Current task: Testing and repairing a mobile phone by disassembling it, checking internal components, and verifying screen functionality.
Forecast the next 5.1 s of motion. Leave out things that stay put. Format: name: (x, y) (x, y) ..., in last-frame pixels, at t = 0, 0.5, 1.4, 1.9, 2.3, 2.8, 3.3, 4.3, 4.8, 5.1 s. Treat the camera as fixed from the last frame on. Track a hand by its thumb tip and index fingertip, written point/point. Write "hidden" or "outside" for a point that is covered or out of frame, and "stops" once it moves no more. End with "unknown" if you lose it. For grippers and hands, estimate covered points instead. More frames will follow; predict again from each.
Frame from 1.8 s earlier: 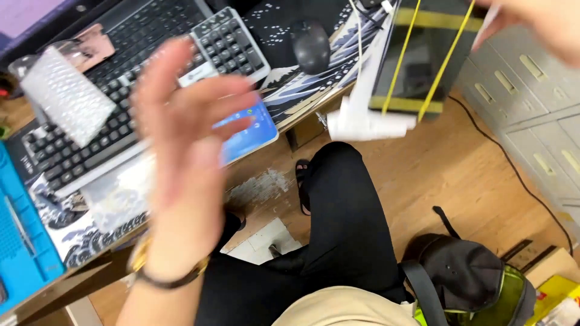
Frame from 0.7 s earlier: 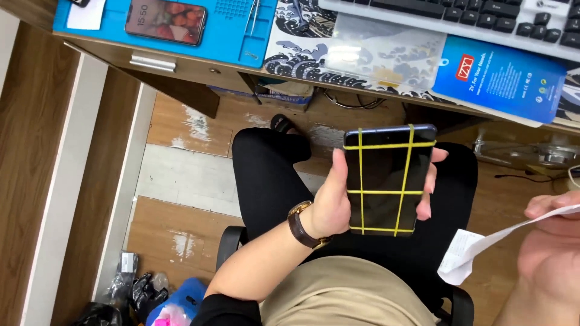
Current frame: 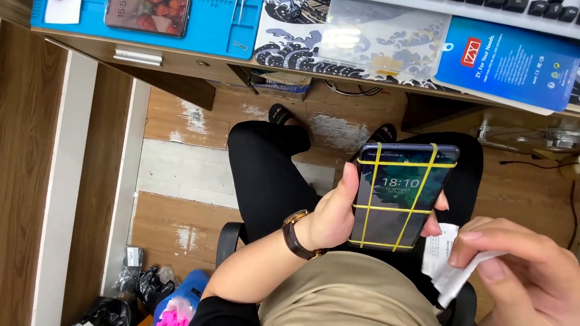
blue smartphone wrapped in yellow rubber bands: (399, 197) (401, 203) (407, 210) (407, 202) (397, 194) (375, 174) (357, 183) (350, 173) (349, 176) (353, 177)
white paper slip: (449, 264) (420, 298) (443, 276) (471, 265) (452, 259) (403, 276) (426, 229) (413, 205) (408, 214) (400, 219)
left hand: (349, 166)/(440, 186) (359, 172)/(415, 182) (372, 186)/(422, 216) (370, 171)/(440, 183) (360, 159)/(398, 162) (347, 146)/(392, 172) (331, 154)/(386, 171) (311, 154)/(376, 155) (312, 151)/(366, 152) (314, 159)/(338, 144)
right hand: (486, 262)/(466, 235) (420, 264)/(383, 234) (437, 242)/(436, 194) (467, 231)/(478, 190) (451, 239)/(420, 218) (412, 235)/(379, 218) (423, 197)/(410, 180) (384, 247)/(369, 229) (354, 246)/(360, 218) (353, 249)/(361, 209)

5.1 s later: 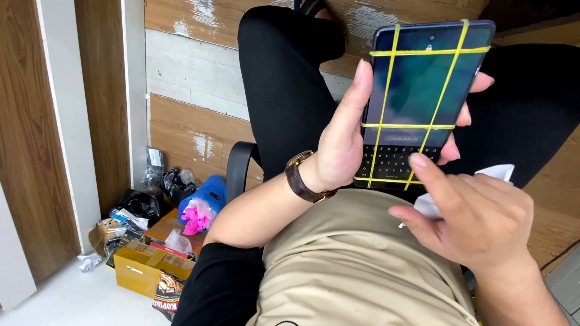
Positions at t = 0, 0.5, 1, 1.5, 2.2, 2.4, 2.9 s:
blue smartphone wrapped in yellow rubber bands: (417, 107) (423, 113) (403, 100) outside hidden hidden hidden
white paper slip: (480, 181) (479, 181) (507, 171) (523, 187) (488, 307) outside outside
left hand: (361, 72)/(403, 50) (364, 94)/(400, 76) (352, 53)/(462, 70) (309, 49)/outside unknown
right hand: (394, 208)/(418, 157) (422, 215)/(452, 160) (415, 226)/(416, 196) (439, 235)/(432, 195) (485, 272)/(467, 253) outside/(484, 294) outside

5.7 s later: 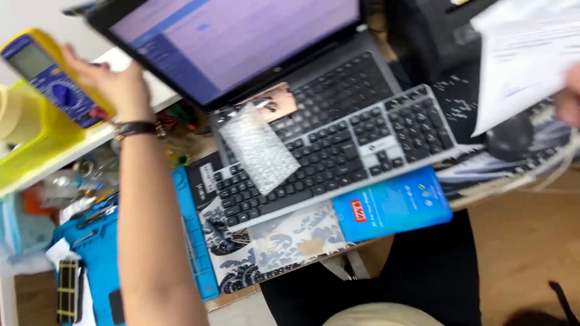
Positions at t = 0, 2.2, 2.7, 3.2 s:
bubble wrap pouch: (258, 148) (258, 148) (258, 148) (272, 161)
left hand: (130, 64)/(62, 47) (199, 293)/(202, 287) outside outside

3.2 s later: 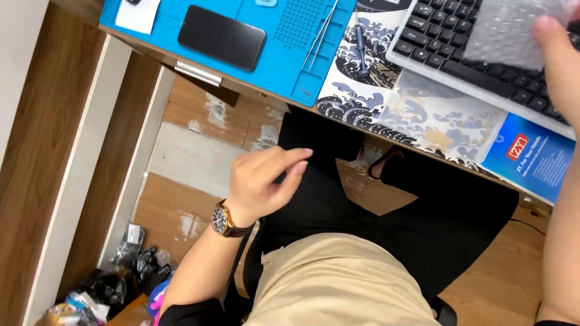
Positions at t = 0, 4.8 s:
left hand: (301, 159)/(310, 152) outside

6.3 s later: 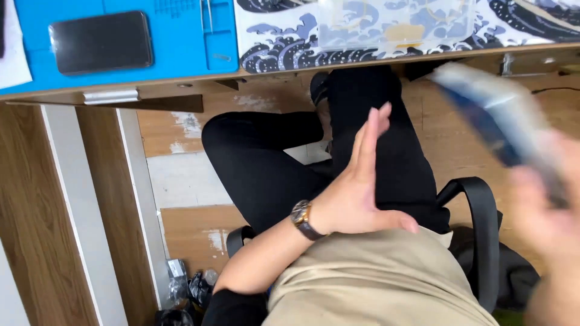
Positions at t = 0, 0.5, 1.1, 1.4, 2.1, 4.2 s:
blue phone screen box: (498, 127) (338, 156) (313, 170) (269, 210) outside outside
clear plastic screen tray: (395, 24) hidden hidden hidden hidden (121, 280)
left hand: (402, 216)/(371, 119) (250, 157)/(275, 103) (262, 196)/(219, 170) (211, 268)/(202, 259) (189, 235)/(198, 221) outside
right hand: (472, 186)/(479, 146) (384, 171)/(357, 142) (324, 206)/(315, 177) (331, 244)/(303, 217) (325, 239)/(308, 222) (131, 297)/(114, 285)

